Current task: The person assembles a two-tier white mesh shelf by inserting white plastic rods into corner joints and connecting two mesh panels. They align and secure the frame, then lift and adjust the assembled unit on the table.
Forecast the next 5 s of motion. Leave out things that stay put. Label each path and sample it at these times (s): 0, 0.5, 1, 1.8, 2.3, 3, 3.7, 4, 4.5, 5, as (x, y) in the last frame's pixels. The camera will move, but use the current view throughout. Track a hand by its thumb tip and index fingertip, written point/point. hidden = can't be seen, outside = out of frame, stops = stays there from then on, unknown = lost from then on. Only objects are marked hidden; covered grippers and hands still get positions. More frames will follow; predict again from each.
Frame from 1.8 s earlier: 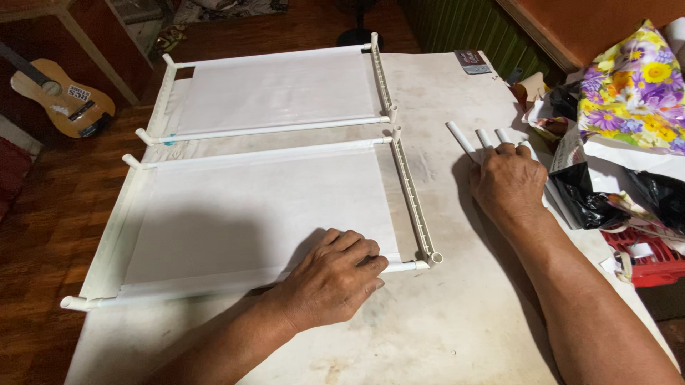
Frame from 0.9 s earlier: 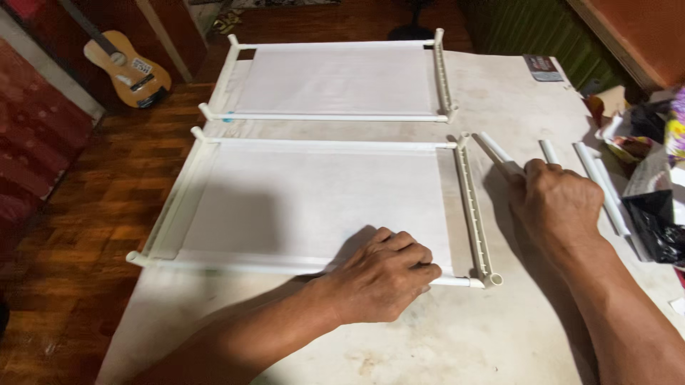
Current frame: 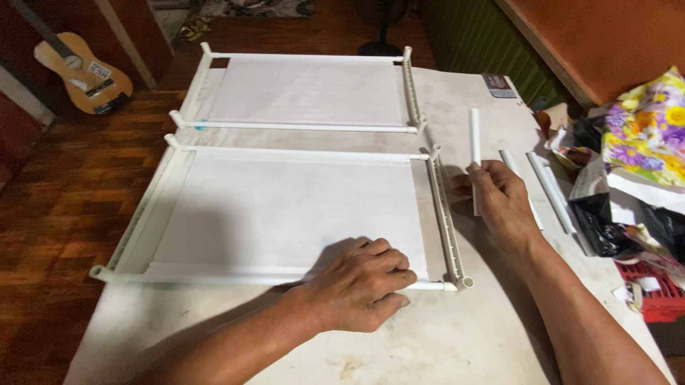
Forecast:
white mesh shelf panel: (293, 214) (281, 220) (279, 215) (289, 209) stops
white plastic rod: (476, 161) (485, 163) (510, 145) (485, 112) (487, 114) (460, 113) (458, 112) (461, 111) (421, 86) (421, 86)
white plastic rod: (515, 174) (515, 174) (515, 174) (515, 174) (515, 174) (515, 174) (515, 174) (515, 174) (521, 164) (524, 158)
left hand: (401, 305)/(409, 286) (396, 282)/(390, 280) (379, 268)/(373, 226) (379, 263)/(373, 224) (379, 260)/(374, 223) (378, 261)/(371, 222) (377, 260)/(372, 223) (377, 259)/(375, 222) (398, 272)/(395, 246) (404, 305)/(404, 281)
right hand: (474, 166)/(462, 174) (474, 167)/(464, 177) (487, 153)/(484, 161) (467, 118)/(461, 127) (465, 120)/(464, 128) (442, 134)/(450, 135) (437, 132)/(445, 137) (438, 132)/(446, 130) (493, 140)/(503, 146) (501, 169)/(521, 165)

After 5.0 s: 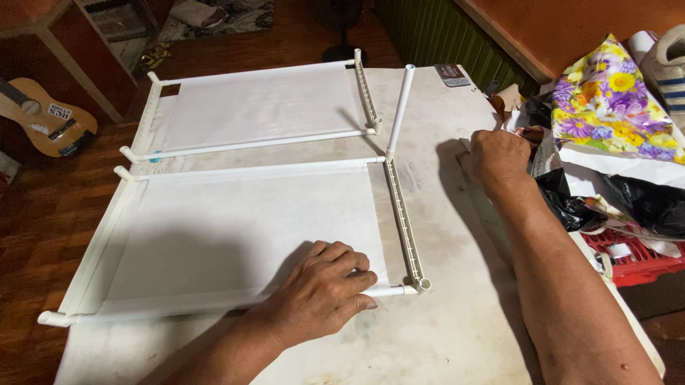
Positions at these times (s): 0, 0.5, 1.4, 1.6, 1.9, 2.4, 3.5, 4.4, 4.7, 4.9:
white mesh shelf panel: (244, 231) (235, 214) (226, 206) (225, 207) (224, 206) hidden (222, 206) stops
white plastic rod: (469, 148) (465, 149) (434, 160) (424, 158) (394, 172) (381, 179) (396, 203) (394, 207) (400, 204) (407, 208)
left hand: (372, 310)/(371, 286) (356, 279)/(361, 262) (340, 262)/(347, 247) stops
right hand: (461, 158)/(479, 152) (462, 156)/(478, 151) (439, 126)/(438, 143) (425, 120)/(424, 137) (398, 130)/(394, 138) (386, 140)/(386, 151) (390, 227)/(393, 210) (381, 251)/(394, 233) (404, 233)/(397, 214) (452, 169)/(465, 158)

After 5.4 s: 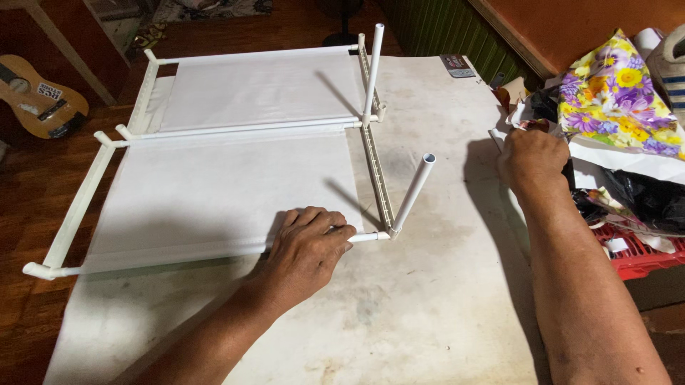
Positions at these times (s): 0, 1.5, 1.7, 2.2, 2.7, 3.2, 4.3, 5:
white mesh shelf panel: (223, 192) (241, 194) (241, 193) (245, 192) (276, 196) (290, 204) (302, 198) (340, 195)
white plastic rod: (501, 144) (482, 205) (455, 214) (446, 214) (473, 156) (555, 75) (332, 193) (354, 176)
left hand: (347, 246)/(352, 235) (346, 250)/(353, 236) (347, 247)/(354, 235) (358, 246)/(365, 238) (392, 252)/(403, 245) (373, 249)/(376, 235) (161, 234)/(151, 241) (174, 233)/(176, 231)
right hand: (514, 149)/(518, 150) (461, 145)/(475, 149) (417, 156)/(430, 159) (428, 168)/(438, 163) (470, 108)/(485, 110) (607, 65)/(576, 69) (346, 163)/(358, 139) (351, 166)/(359, 148)

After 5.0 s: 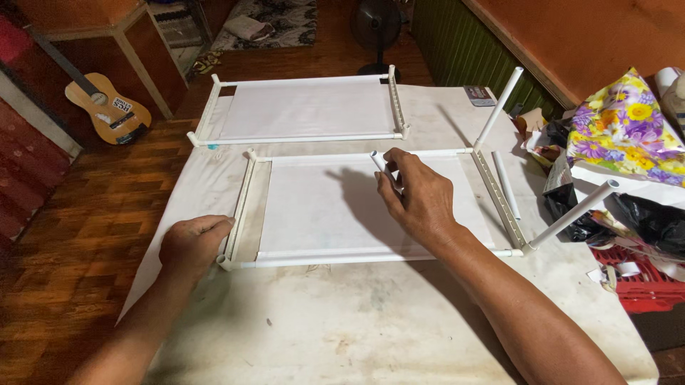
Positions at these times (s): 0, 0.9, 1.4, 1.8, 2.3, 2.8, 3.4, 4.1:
white mesh shelf panel: (369, 203) (385, 201) (391, 201) (391, 203) (394, 204) (381, 198) (381, 202) (373, 200)
white plastic rod: (390, 176) (394, 174) (387, 182) (370, 199) hidden hidden hidden hidden
left hand: (229, 224)/(229, 224) (257, 184)/(257, 189) (278, 167)/(259, 144) (278, 169)/(265, 147) (279, 173)/(267, 149) stops
right hand: (383, 176)/(390, 161) (387, 163)/(396, 147) (379, 184)/(385, 175) (363, 206)/(364, 200) (362, 235)/(358, 238) (349, 226)/(348, 227) (376, 240)/(375, 238) (355, 232)/(357, 227)

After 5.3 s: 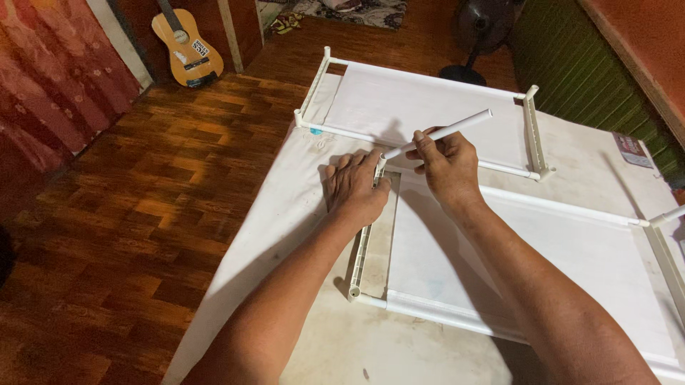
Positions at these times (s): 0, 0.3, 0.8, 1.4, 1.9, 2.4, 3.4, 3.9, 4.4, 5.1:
white mesh shelf panel: (514, 259) (514, 260) (513, 258) (514, 260) (512, 260) (501, 259) (492, 259) (494, 256) (506, 257) (505, 265)
white plastic rod: (437, 135) (437, 133) (402, 127) (394, 117) (394, 120) (385, 121) stops
white plastic rod: outside outside outside outside outside outside outside outside (552, 253) (386, 255)
right hand: (418, 134)/(420, 140) (419, 131)/(420, 138) (389, 134)/(398, 135) (379, 132)/(396, 138) (379, 132)/(397, 136) (470, 228)/(482, 228) outside (681, 232)/outside (548, 238)/(545, 225) (408, 235)/(402, 237)

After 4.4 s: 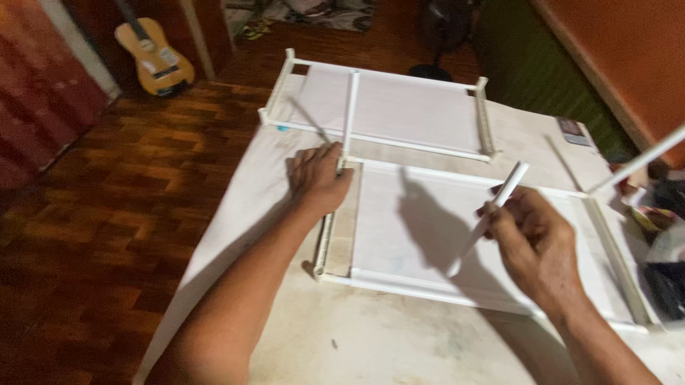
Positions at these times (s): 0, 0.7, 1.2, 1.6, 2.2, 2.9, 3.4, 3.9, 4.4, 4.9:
white plastic rod: (488, 218) (353, 230) (350, 227) (340, 236) (314, 241) (318, 239) (315, 246) (309, 251) stops
right hand: (495, 210)/(493, 200) (371, 216)/(367, 219) (360, 227)/(363, 218) (343, 241)/(349, 224) (313, 253)/(329, 249) (307, 249)/(330, 249) (314, 268)/(330, 261) (382, 221)/(389, 219) (447, 166)/(452, 157) (441, 166)/(439, 154)

